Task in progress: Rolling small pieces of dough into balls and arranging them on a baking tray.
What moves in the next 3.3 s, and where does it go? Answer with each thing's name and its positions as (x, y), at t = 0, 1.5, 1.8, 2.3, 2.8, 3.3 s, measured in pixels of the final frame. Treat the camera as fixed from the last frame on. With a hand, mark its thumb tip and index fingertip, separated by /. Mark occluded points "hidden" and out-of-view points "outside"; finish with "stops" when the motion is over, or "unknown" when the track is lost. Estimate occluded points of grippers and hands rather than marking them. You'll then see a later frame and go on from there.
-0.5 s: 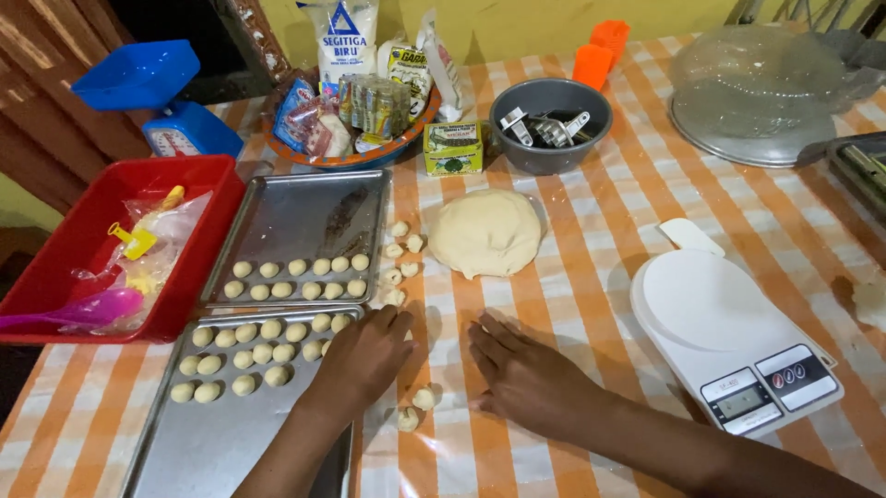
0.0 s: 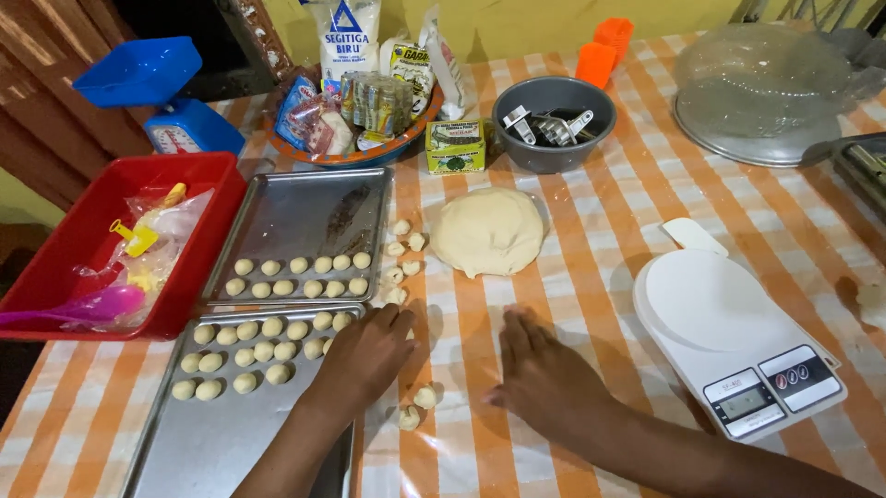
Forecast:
small dough ball: (537, 371) (546, 354) (529, 346) (527, 351) (528, 361) (529, 365)
left hand: (409, 345)/(408, 326) (408, 344)/(406, 324) (404, 343)/(409, 324) (408, 346)/(408, 323) (390, 336)/(410, 335) (397, 337)/(414, 333)
right hand: (489, 406)/(511, 334) (503, 374)/(518, 335) (512, 366)/(499, 362) (493, 377)/(496, 362) (486, 397)/(487, 348) (485, 406)/(499, 334)

